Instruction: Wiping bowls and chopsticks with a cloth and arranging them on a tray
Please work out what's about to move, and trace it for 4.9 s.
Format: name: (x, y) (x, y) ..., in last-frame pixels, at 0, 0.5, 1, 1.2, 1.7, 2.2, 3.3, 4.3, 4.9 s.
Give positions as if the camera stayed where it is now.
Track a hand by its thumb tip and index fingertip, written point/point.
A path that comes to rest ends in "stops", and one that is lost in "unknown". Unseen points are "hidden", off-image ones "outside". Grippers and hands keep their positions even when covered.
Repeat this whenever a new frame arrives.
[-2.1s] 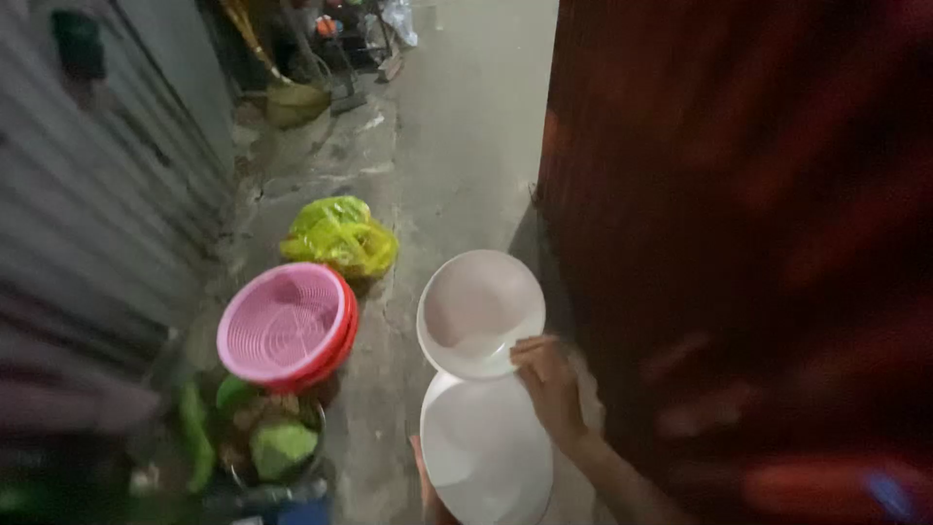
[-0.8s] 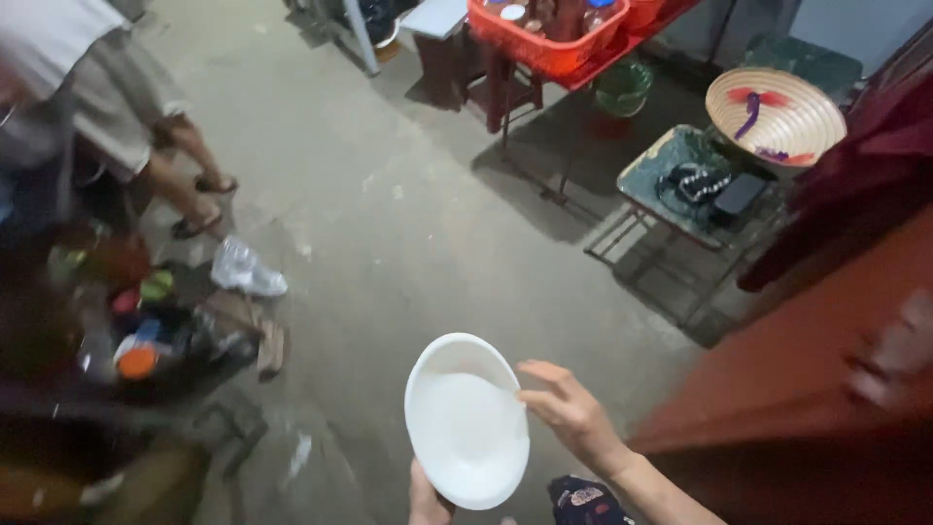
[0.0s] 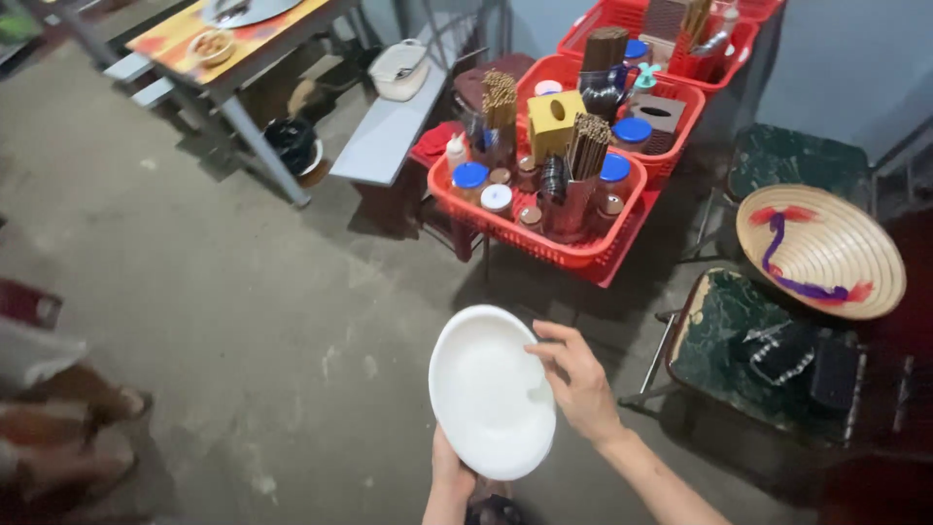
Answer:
cream-white oval bowl: (491, 391) (501, 227) (508, 129) (486, 124) (467, 158) (470, 153) (259, 157) (236, 15) (273, 10)
yellow tissue box: (555, 125) (555, 125) (555, 125) (555, 125) (556, 123) (568, 46) (257, 82) outside outside
left hand: (454, 407)/(471, 392) (469, 231)/(486, 233) (508, 151)/(520, 157) (500, 151)/(510, 157) (493, 177)/(501, 183) (474, 169)/(483, 172) (233, 164)/(245, 163) (213, 12)/(225, 19) (252, 11)/(270, 17)
right hand: (544, 364)/(527, 353) (607, 172)/(599, 171) (660, 95)/(655, 94) (620, 106)/(615, 97) (577, 145)/(567, 126) (587, 74)/(587, 58) (283, 93)/(281, 79) outside outside

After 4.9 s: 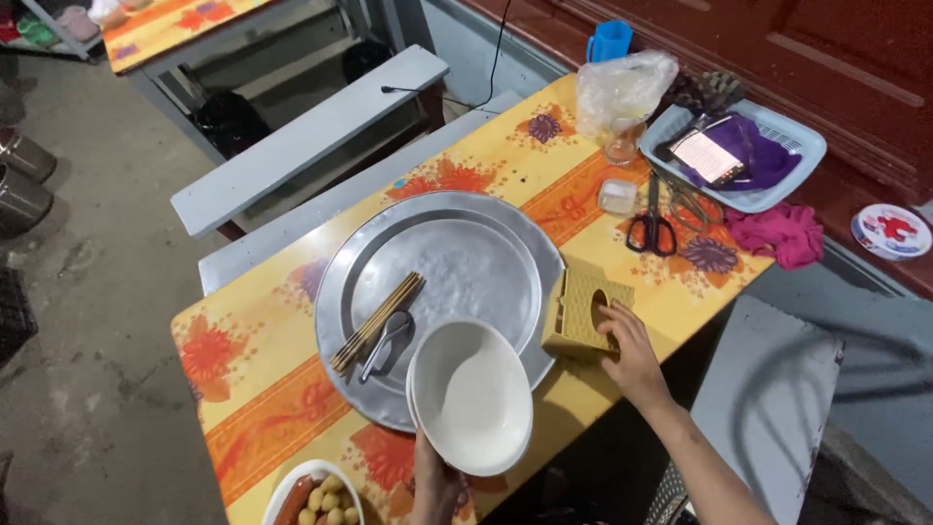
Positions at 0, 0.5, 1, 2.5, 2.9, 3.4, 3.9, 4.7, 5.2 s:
cream-white oval bowl: (471, 397) (491, 345) (486, 342) (480, 337) (454, 342) (414, 373) (411, 405) (427, 414) (427, 426)
yellow tissue box: (586, 312) (598, 285) (587, 282) stops
white paper tissue: hidden hidden hidden (454, 280) (426, 371) (410, 430) (338, 372) (363, 362) (379, 367)
left hand: (425, 409)/(458, 408) (460, 352)/(471, 349) (464, 365)/(464, 365) (425, 333)/(421, 331) (397, 353)/(394, 353) (360, 381)/(358, 382) (351, 398)/(351, 401) (375, 414)/(362, 410) (377, 419)/(368, 413)
right hand: (602, 356)/(600, 339) (675, 260)/(662, 256) (611, 266)/(606, 259) (464, 294)/(453, 295) (429, 370)/(418, 359) (400, 424)/(396, 416) (359, 370)/(336, 365) (366, 395)/(358, 378) (383, 380)/(380, 359)

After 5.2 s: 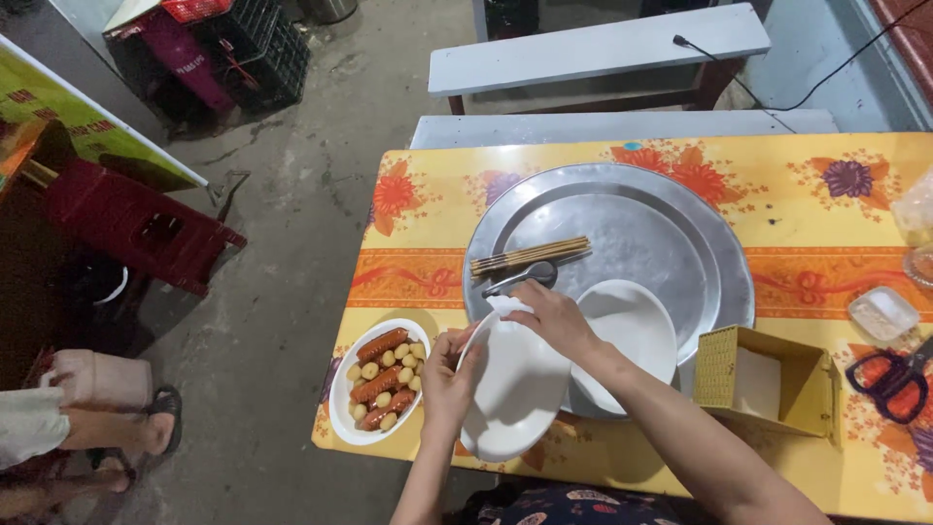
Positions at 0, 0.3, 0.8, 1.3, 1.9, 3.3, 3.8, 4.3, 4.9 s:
cream-white oval bowl: (513, 382) (499, 353) (515, 361) (490, 317) (494, 295) (485, 312) (493, 315) (512, 311) (534, 320)
white paper tissue: (507, 305) (535, 284) (461, 316) (523, 255) (540, 306) (530, 287) (516, 315) (459, 319) (499, 319)
left hand: (481, 345)/(478, 336) (454, 340)/(449, 333) (473, 328)/(465, 311) (429, 318)/(429, 308) (441, 314)/(439, 309) (436, 300)/(439, 320) (445, 309)/(443, 318) (446, 303)/(450, 318) (458, 304)/(472, 321)
right hand: (503, 317)/(512, 299) (520, 296)/(534, 293) (473, 322)/(474, 300) (515, 267)/(535, 258) (535, 300)/(529, 324) (520, 304)/(518, 307) (504, 292)/(510, 286) (468, 330)/(471, 325) (493, 299)/(493, 297)

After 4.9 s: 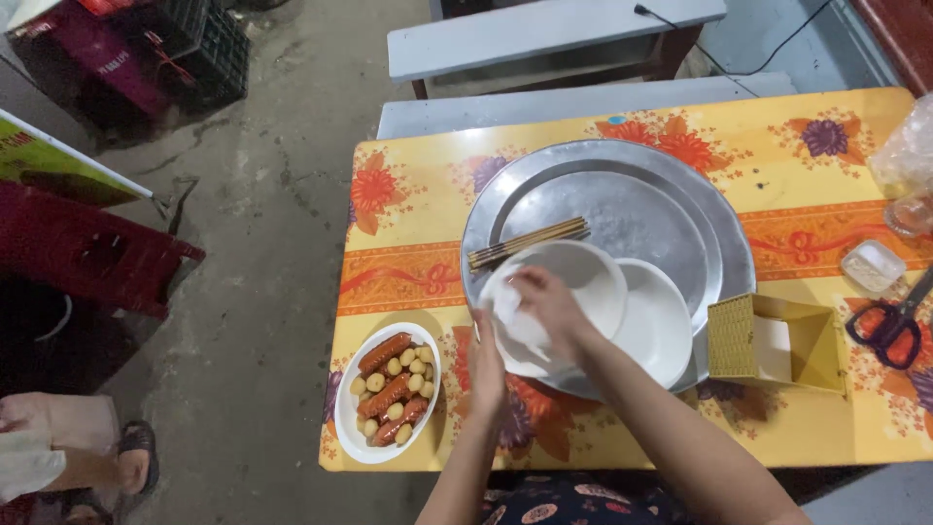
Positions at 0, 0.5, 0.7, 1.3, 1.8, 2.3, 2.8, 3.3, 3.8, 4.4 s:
cream-white oval bowl: (554, 308) (543, 339) (521, 325) (525, 322) (500, 300) (484, 293) (461, 287) (505, 305) (486, 306) (498, 303)
white paper tissue: (513, 309) (483, 312) (525, 275) (495, 285) (527, 259) (533, 320) (527, 314) (477, 324) (505, 330) (492, 328)
left hand: (476, 300)/(484, 315) (502, 308)/(492, 303) (474, 306)/(471, 300) (506, 302)/(499, 278) (446, 288)/(449, 273) (430, 299)/(425, 286) (411, 290)/(406, 300) (439, 289)/(444, 292) (422, 290)/(426, 297) (441, 282)/(444, 287)
right hand: (505, 290)/(503, 287) (499, 312)/(477, 289) (520, 284)/(520, 265) (506, 285)/(501, 275) (514, 262)/(533, 250) (524, 310)/(533, 307) (539, 328)/(547, 307) (480, 345)/(470, 338) (495, 354)/(488, 346) (482, 349)/(479, 336)

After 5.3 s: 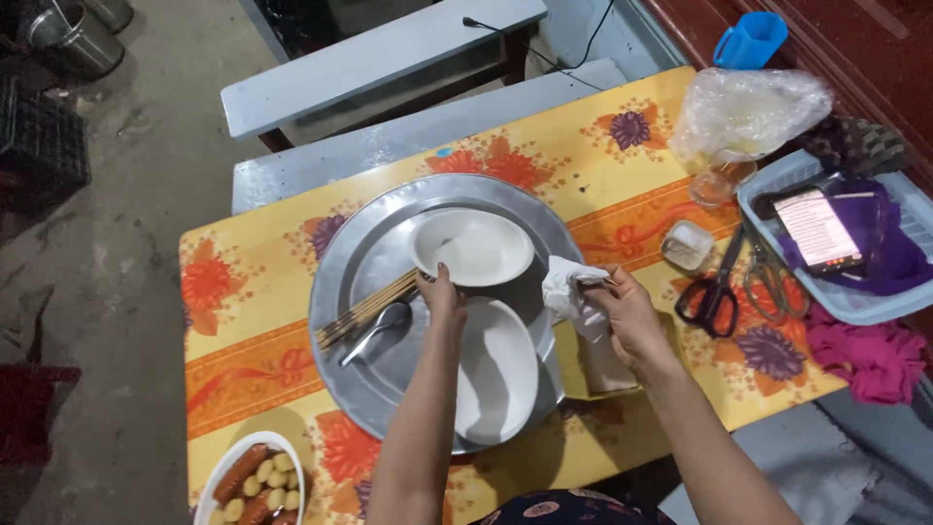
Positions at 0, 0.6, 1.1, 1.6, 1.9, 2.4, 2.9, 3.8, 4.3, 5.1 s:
shallow white oval dish: (488, 370) (488, 370) (488, 370) (488, 370) (484, 362) (463, 377) (443, 391) (375, 371) (365, 379) (387, 389)
white paper tissue: (571, 292) (540, 305) (548, 333) (481, 346) hidden hidden hidden hidden hidden hidden
white paper tissue: hidden hidden (617, 348) (556, 335) (506, 352) (457, 324) (403, 308) (361, 360) (326, 358) (350, 305)
left hand: (441, 259)/(416, 265) (515, 299)/(522, 293) (524, 312)/(532, 309) (494, 342)/(484, 325) (450, 382)/(430, 364) (416, 376)/(414, 357) (393, 378)/(377, 365) (303, 368)/(330, 361) (284, 382)/(312, 371) (321, 349)/(342, 337)
right hand: (580, 290)/(587, 270) (597, 343)/(593, 333) (618, 335)/(616, 330) (549, 323)/(550, 319) (499, 345)/(500, 343) (420, 376)/(402, 365) (410, 331)/(392, 324) (365, 355)/(356, 343) (333, 375)/(319, 373) (352, 338)/(323, 317)

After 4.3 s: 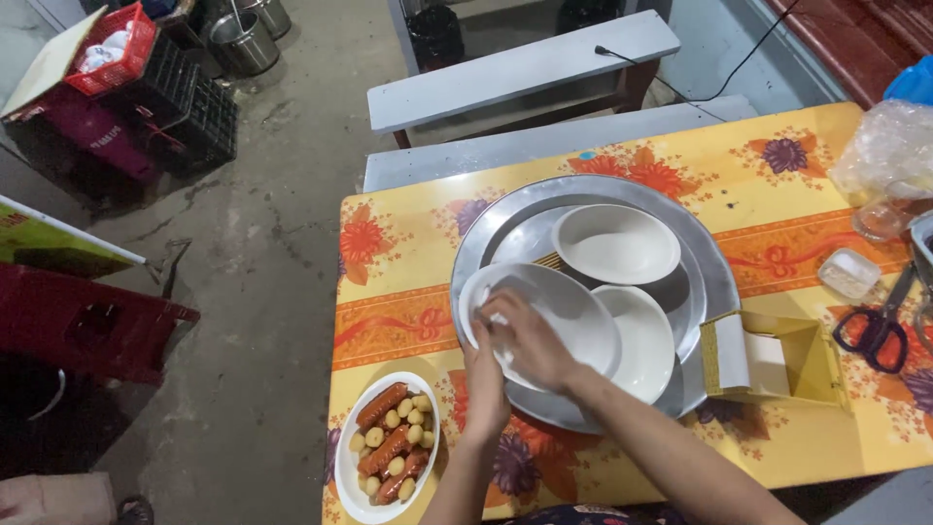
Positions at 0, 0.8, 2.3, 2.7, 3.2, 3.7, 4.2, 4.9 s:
shallow white oval dish: (539, 327) (557, 340) (510, 292) (525, 312) (529, 328) (566, 342) (528, 317) (522, 347)
white paper tissue: (488, 309) (520, 264) (540, 352) (529, 318) (533, 309) (539, 246) (577, 317) (561, 296)
left hand: (477, 311)/(480, 315) (509, 290)/(509, 291) (468, 301)/(466, 298) (484, 302)/(476, 298) (484, 310)/(482, 308) (524, 316)/(516, 308) (498, 318)/(462, 315) (489, 348)/(468, 337)
right hand: (491, 325)/(480, 321) (512, 296)/(497, 269) (543, 322)/(550, 316) (532, 308)/(527, 278) (526, 313)/(531, 310) (539, 282)/(530, 250) (574, 314)/(572, 300) (554, 302)/(560, 284)

